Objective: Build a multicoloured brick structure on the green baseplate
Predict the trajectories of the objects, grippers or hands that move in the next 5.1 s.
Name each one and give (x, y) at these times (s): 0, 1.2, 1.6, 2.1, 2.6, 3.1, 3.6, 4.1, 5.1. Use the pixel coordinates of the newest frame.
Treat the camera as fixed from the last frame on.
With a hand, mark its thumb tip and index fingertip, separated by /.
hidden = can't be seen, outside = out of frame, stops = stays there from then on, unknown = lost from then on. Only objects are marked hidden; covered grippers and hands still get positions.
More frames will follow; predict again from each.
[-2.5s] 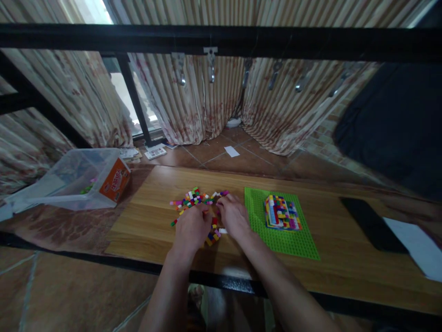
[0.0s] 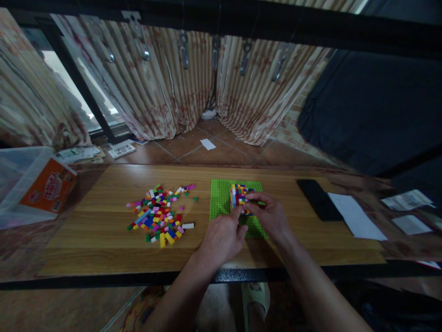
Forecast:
small pink brick: hidden hidden hidden (225, 204) (240, 204) (240, 201) (240, 202) (240, 202) hidden
left hand: (245, 228)/(244, 209) (166, 203)/(172, 201) (169, 202)/(174, 203) (223, 207)/(225, 206) (237, 208)/(240, 206) (231, 213)/(236, 209) (231, 215)/(236, 210) stops
right hand: (245, 203)/(245, 198) (254, 197)/(252, 195) (254, 196)/(252, 195) (252, 197)/(247, 195) (245, 203)/(239, 204) (243, 205)/(239, 206) (243, 204)/(236, 208) (241, 206)/(237, 213) (242, 201)/(248, 194)

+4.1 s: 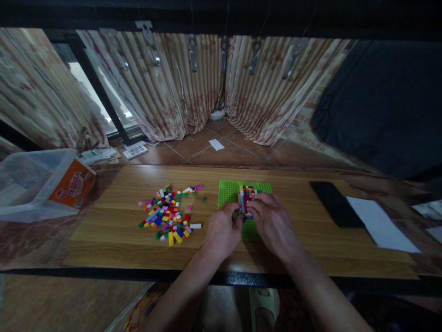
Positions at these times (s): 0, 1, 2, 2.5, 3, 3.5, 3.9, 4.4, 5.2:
small pink brick: hidden hidden hidden hidden hidden hidden hidden (190, 228) (250, 213)
left hand: (240, 217)/(245, 211) (240, 219)/(244, 212) (248, 211)/(245, 205) (250, 211)/(246, 206) (249, 210)/(245, 205) (200, 194)/(204, 189) (165, 189)/(166, 185) (177, 192)/(178, 188) (229, 212)/(233, 206)
right hand: (249, 208)/(245, 214) (250, 203)/(256, 196) (253, 202)/(255, 196) (251, 205)/(255, 198) (248, 206)/(254, 198) (224, 223)/(219, 221) (191, 236)/(180, 233) (192, 226)/(185, 226) (254, 213)/(249, 213)

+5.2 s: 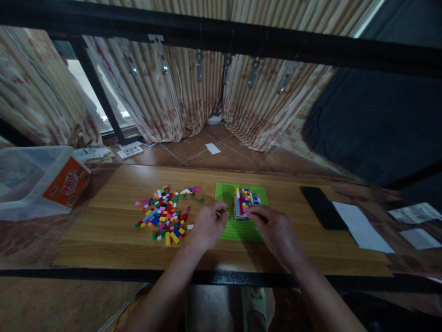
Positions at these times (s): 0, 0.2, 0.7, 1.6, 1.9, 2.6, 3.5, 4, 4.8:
small pink brick: (137, 203) (137, 203) (137, 203) (137, 203) (137, 203) (137, 203) hidden hidden (232, 214)
left hand: (226, 213)/(229, 208) (232, 216)/(233, 208) (241, 217)/(237, 203) (241, 216)/(237, 205) (241, 216)/(237, 206) (246, 215)/(237, 207) unknown
right hand: (249, 214)/(245, 214) (247, 214)/(242, 214) (248, 214)/(246, 213) (245, 208)/(253, 202) (245, 208)/(251, 202) (245, 207)/(250, 204) (255, 203)/(256, 198) (253, 203)/(252, 200) (231, 219)/(228, 219)

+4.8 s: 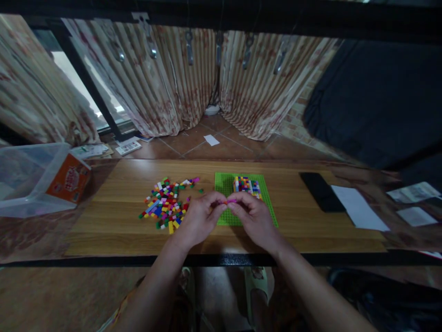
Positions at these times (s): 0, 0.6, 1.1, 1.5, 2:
small pink brick: (231, 201) (256, 198) (250, 198) (247, 198) (246, 207)
left hand: (226, 206)/(228, 208) (219, 203)/(223, 202) (235, 208)/(240, 200) stops
right hand: (230, 205)/(227, 205) (259, 198)/(252, 197) (252, 202)/(249, 203) (249, 200)/(247, 201) (248, 195)/(251, 201)

